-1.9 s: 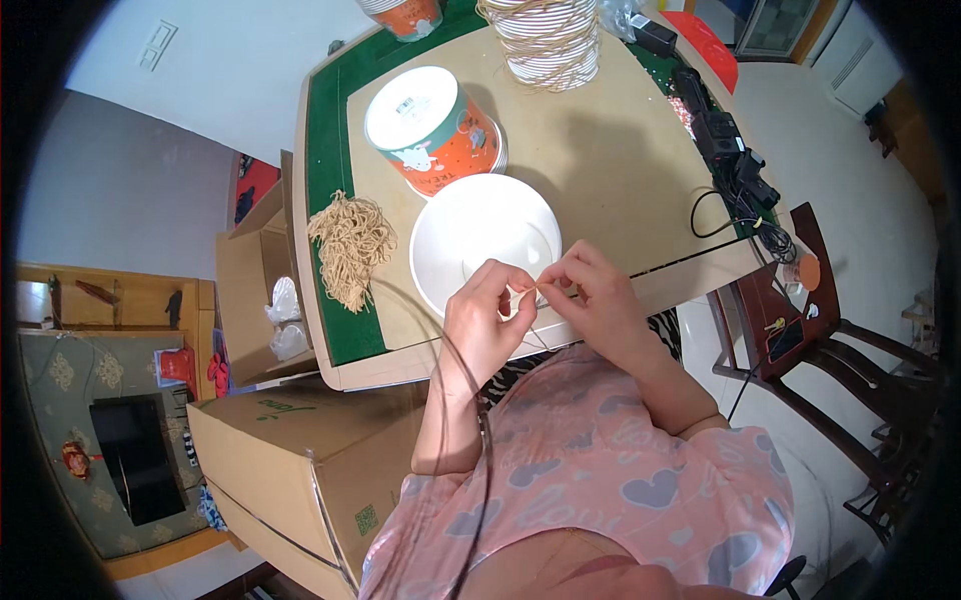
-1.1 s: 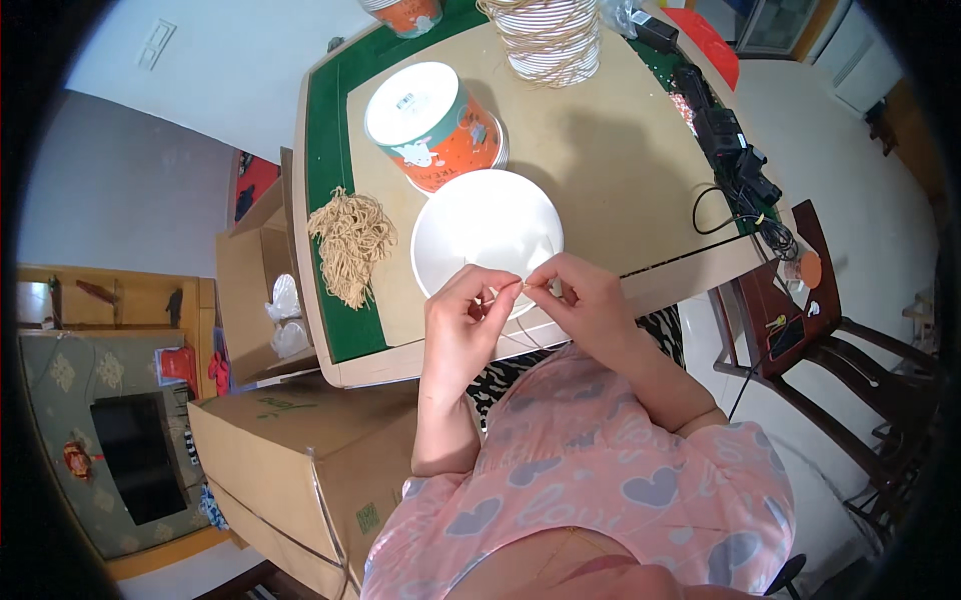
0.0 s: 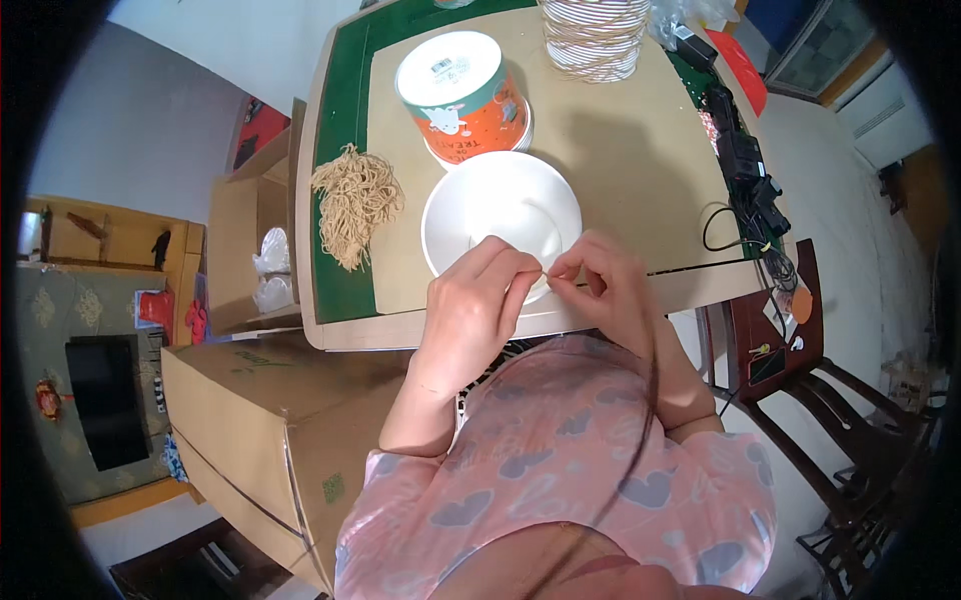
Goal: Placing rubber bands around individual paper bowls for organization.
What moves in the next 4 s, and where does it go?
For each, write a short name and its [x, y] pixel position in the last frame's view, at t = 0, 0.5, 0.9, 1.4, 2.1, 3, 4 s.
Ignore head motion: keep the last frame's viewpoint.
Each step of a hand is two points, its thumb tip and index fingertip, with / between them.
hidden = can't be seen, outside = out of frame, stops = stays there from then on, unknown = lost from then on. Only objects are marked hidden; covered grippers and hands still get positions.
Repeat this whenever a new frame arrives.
orange paper bowl with white interior: [502, 217] [504, 223] [528, 212] [547, 199] [501, 205] [493, 195] [520, 193]
piece of tan twine: [544, 276] [522, 262] [552, 220] [535, 180] [465, 195] [511, 209] [510, 206]
left hand: [527, 275]/[527, 270] [464, 275]/[468, 262] [511, 290]/[507, 281] [476, 243]/[495, 235] [501, 256]/[492, 234] [546, 263]/[541, 246] [545, 253]/[550, 211]
right hand: [558, 282]/[562, 273] [583, 263]/[586, 257] [605, 154]/[603, 145] [500, 528]/[483, 526] [516, 514]/[511, 511] [561, 247]/[567, 235] [576, 284]/[572, 242]

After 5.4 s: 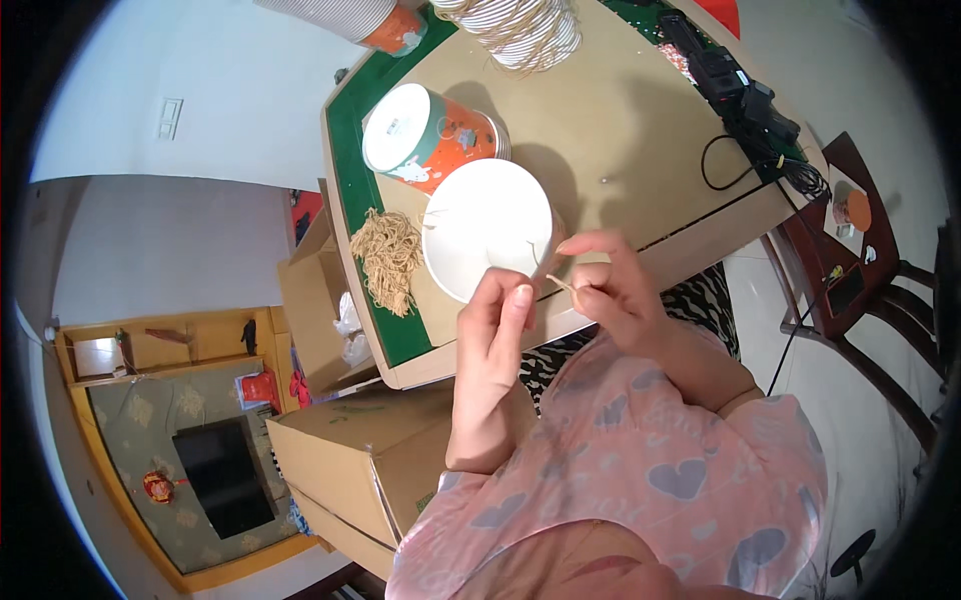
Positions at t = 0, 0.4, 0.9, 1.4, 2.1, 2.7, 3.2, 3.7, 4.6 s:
piece of tan twine: [551, 279] [559, 272] [552, 257] [550, 243] [534, 246] [486, 251] [496, 241] [487, 241] [511, 237]
left hand: [521, 283]/[525, 300] [546, 260]/[542, 291] [534, 237]/[537, 237] [535, 250]/[541, 229] [533, 237]/[532, 234] [540, 279]/[528, 260] [553, 260]/[542, 236] [539, 252]/[531, 254] [528, 256]/[526, 247]
right hand: [583, 293]/[569, 245] [573, 278]/[568, 265] [574, 251]/[577, 247] [566, 245]/[571, 237] [568, 224]/[566, 210] [553, 237]/[556, 230] [552, 240]/[555, 234] [542, 231]/[543, 224] [537, 237]/[536, 236]

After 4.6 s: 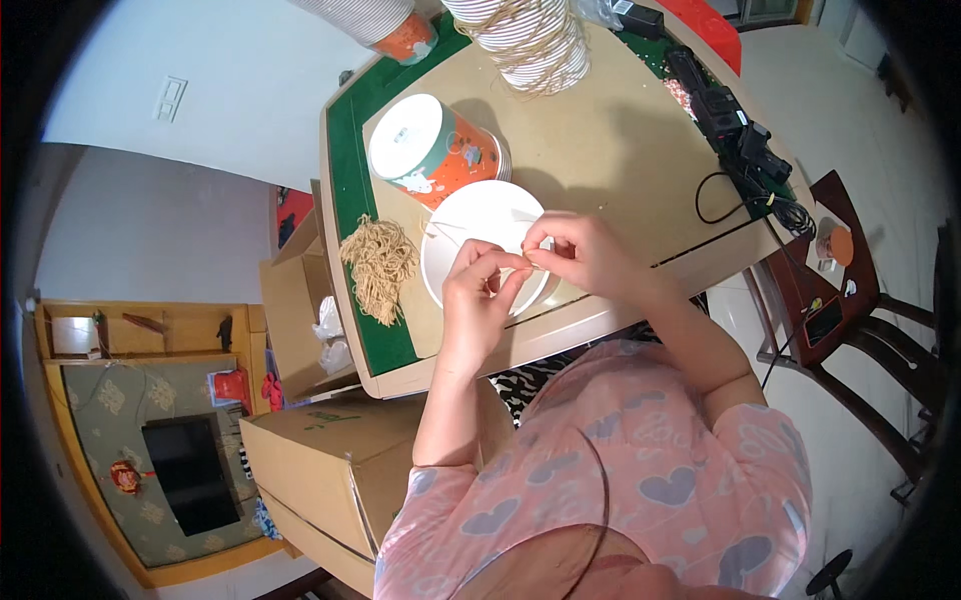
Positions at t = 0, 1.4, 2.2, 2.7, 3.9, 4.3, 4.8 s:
orange paper bowl with white interior: [482, 238] [492, 243] [492, 243] [492, 243] [492, 243] [487, 252] [490, 260]
piece of tan twine: [510, 255] [528, 267] [536, 268] [526, 270] [523, 261] [507, 241] [521, 265]
left hand: [526, 275]/[524, 266] [530, 276]/[531, 269] [530, 275]/[529, 265] [518, 271]/[517, 266] [510, 265]/[512, 264] [522, 269]/[517, 266] [492, 273]/[487, 275]
right hand: [537, 257]/[535, 256] [550, 273]/[549, 265] [547, 271]/[550, 264] [538, 277]/[542, 267] [539, 265]/[537, 259] [549, 255]/[548, 249] [562, 270]/[566, 261]

